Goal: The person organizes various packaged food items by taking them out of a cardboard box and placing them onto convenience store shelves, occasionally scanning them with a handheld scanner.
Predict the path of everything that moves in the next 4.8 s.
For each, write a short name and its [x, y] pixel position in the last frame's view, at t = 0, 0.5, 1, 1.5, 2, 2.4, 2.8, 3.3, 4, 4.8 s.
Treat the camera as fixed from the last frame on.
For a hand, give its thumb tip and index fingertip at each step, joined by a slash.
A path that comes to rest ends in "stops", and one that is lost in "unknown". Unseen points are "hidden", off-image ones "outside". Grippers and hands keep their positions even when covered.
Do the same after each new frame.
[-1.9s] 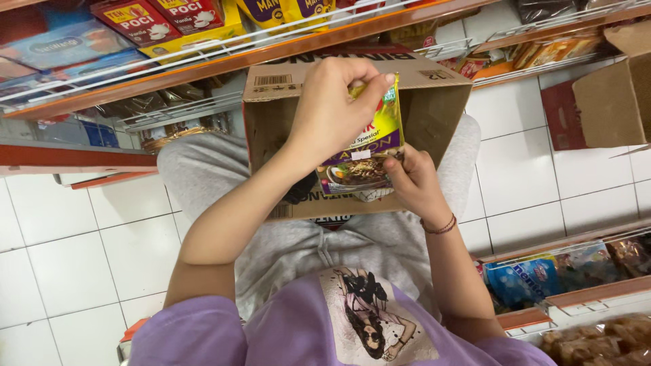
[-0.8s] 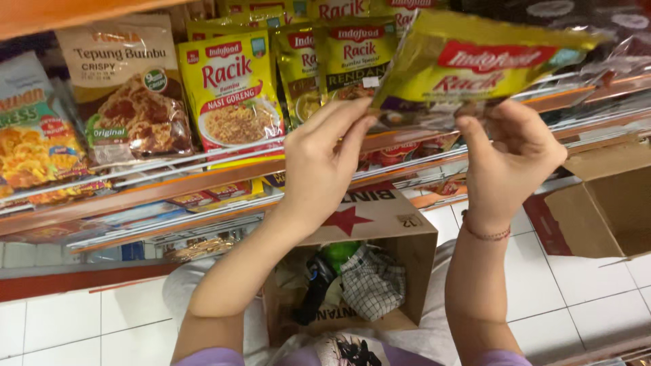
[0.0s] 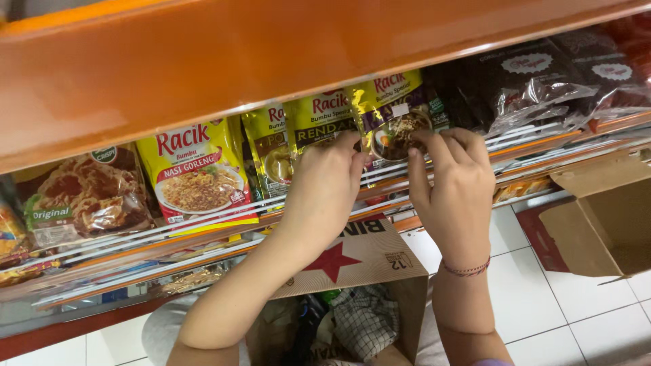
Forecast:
yellow and purple Racik Rawon seasoning packet: [393, 114] [398, 108] hidden hidden hidden hidden hidden [433, 105] stops
yellow Racik Tempe & Tahu Goreng packet: hidden hidden hidden [360, 298] [357, 310] [354, 363] outside [291, 229] [248, 117] [264, 123]
left hand: [366, 156]/[361, 152] [386, 168]/[381, 152] outside [328, 310]/[329, 294] [341, 320]/[341, 314] outside outside outside/[214, 338] [148, 229]/[134, 207] [158, 230]/[153, 213]
right hand: [416, 151]/[419, 136] [423, 159]/[433, 145] [433, 321]/[430, 308] outside outside/[390, 352] outside outside [315, 348]/[309, 325] [235, 197]/[251, 189] [238, 195]/[247, 188]

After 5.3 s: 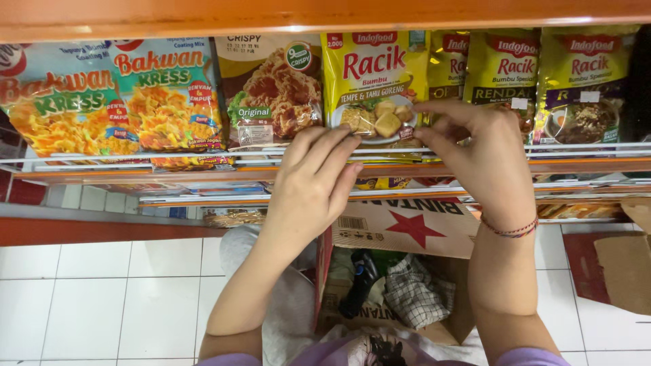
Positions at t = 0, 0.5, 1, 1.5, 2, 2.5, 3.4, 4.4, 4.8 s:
Bintang cardboard box: [397, 266] [397, 266] [401, 281] [398, 288] [386, 310] [393, 330] stops
black handheld barcode scanner: [361, 281] [361, 281] [361, 281] [361, 281] [361, 281] [361, 281] [361, 281] [348, 305] [327, 352]
checkered cloth: [418, 292] [418, 292] [418, 292] [418, 292] [418, 292] [418, 292] [386, 320] [418, 286] [418, 286]
pale cream rag: [377, 293] [377, 293] [377, 293] [377, 293] [377, 293] [377, 293] [377, 293] [367, 312] [350, 301]
left hand: [357, 166]/[355, 139] [332, 190]/[333, 184] [328, 287]/[307, 295] [314, 304]/[305, 311] [332, 324]/[319, 334] [381, 259]/[377, 237] [389, 291]/[383, 266] [354, 331]/[341, 284] [326, 360]/[322, 309]
right hand: [420, 133]/[420, 108] [436, 132]/[457, 111] [504, 276]/[526, 289] [477, 318]/[482, 324] [471, 319]/[470, 324] [470, 343]/outside [396, 343]/[381, 322] [359, 289]/[354, 276] [345, 282]/[348, 271]

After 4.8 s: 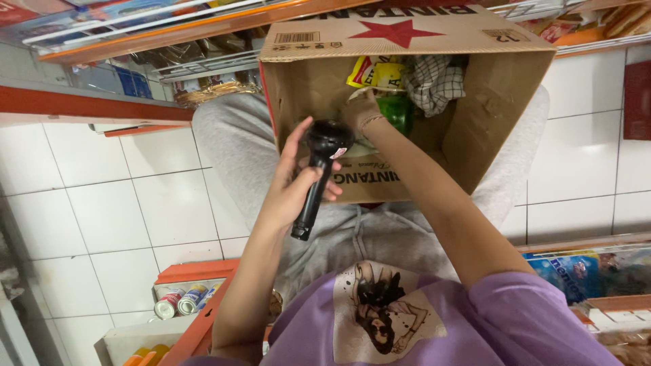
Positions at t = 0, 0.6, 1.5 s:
black handheld barcode scanner: [320, 168] [305, 154] [314, 129]
green plastic pouch: [395, 112] [365, 103] [321, 90]
pale cream rag: [356, 142] [354, 132] [342, 123]
left hand: [317, 171]/[306, 117] [325, 178]/[285, 115] [332, 154]/[293, 104]
right hand: [350, 127]/[353, 116] [350, 149]/[338, 99] [342, 121]/[337, 108]

